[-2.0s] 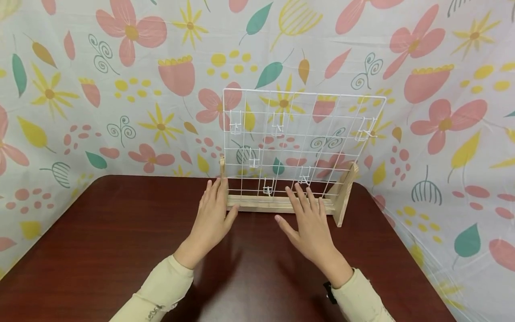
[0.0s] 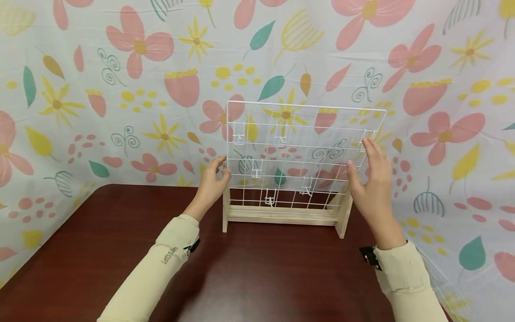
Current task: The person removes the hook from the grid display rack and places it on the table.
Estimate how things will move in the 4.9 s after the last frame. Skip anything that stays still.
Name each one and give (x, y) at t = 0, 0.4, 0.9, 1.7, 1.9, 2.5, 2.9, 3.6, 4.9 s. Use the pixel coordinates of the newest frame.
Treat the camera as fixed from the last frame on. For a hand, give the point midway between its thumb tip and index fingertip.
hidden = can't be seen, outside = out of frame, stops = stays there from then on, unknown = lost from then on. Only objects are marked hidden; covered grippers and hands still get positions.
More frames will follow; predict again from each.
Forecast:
white wire hook: (368, 140) (368, 140) (369, 139) (368, 138) (369, 137) (374, 133) (371, 141) (364, 159) (336, 196)
right hand: (364, 151) (380, 142) (379, 143) (380, 140) (380, 139) (385, 138) (383, 145) (374, 164) (351, 209)

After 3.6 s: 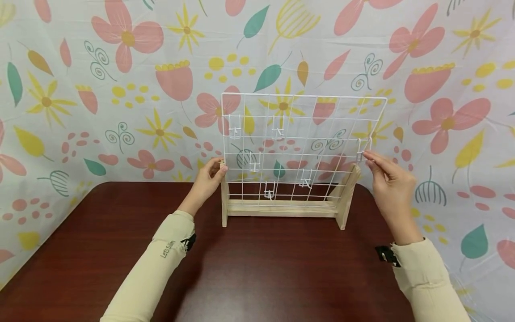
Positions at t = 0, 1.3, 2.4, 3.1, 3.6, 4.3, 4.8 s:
white wire hook: (364, 150) (336, 189) (326, 209) (323, 218) (322, 225) stops
right hand: (375, 155) (351, 202) (340, 220) (339, 227) (338, 230) (336, 236) (334, 239)

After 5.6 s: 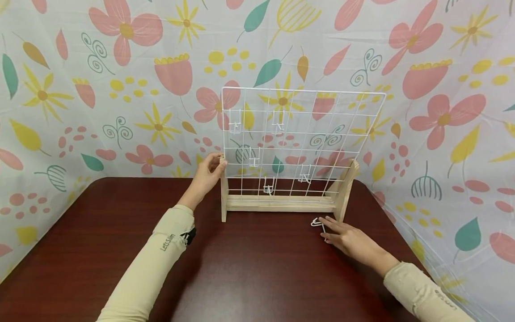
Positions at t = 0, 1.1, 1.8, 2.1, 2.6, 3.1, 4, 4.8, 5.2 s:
white wire hook: (305, 174) (305, 174) (305, 174) (305, 174) (304, 174) (304, 175) (310, 172) (302, 189) (301, 196)
right hand: (332, 238) (328, 216) (322, 193) (318, 184) (314, 179) (311, 178) (319, 178) (315, 198) (310, 207)

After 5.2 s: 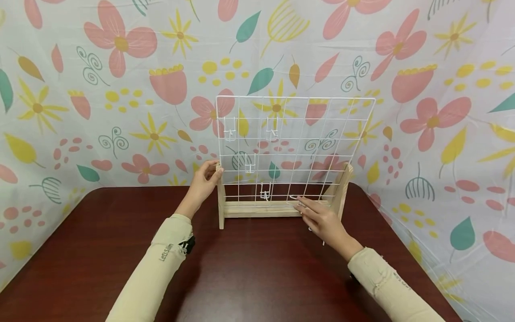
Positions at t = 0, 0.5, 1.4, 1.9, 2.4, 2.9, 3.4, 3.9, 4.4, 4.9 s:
white wire hook: (297, 200) (293, 211) (293, 223) (292, 224) (293, 226) (293, 227) (299, 229) stops
right hand: (307, 211) (306, 219) (305, 231) (304, 233) (305, 238) (305, 241) (302, 237) (294, 217) (281, 203) (275, 200)

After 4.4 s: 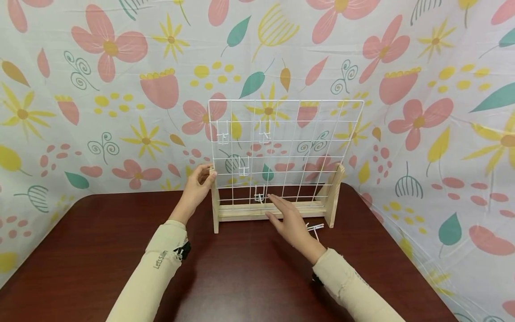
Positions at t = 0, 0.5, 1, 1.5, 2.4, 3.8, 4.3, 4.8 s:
white wire hook: (259, 195) (259, 195) (259, 196) (259, 194) (260, 190) (262, 200) (262, 209) (264, 220)
right hand: (275, 204) (269, 201) (267, 198) (265, 196) (268, 193) (274, 210) (274, 219) (274, 226)

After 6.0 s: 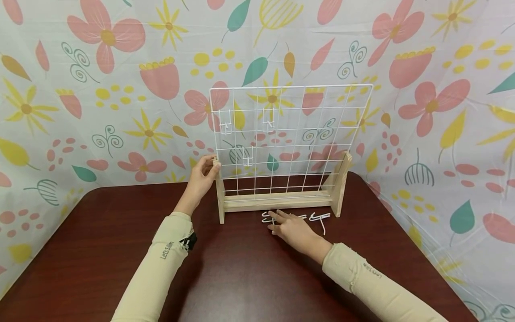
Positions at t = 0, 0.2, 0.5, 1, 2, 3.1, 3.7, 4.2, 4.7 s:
right hand: (279, 229) (280, 231) (279, 233) (280, 234) (280, 219) (284, 164) (285, 144) (281, 130) (279, 125)

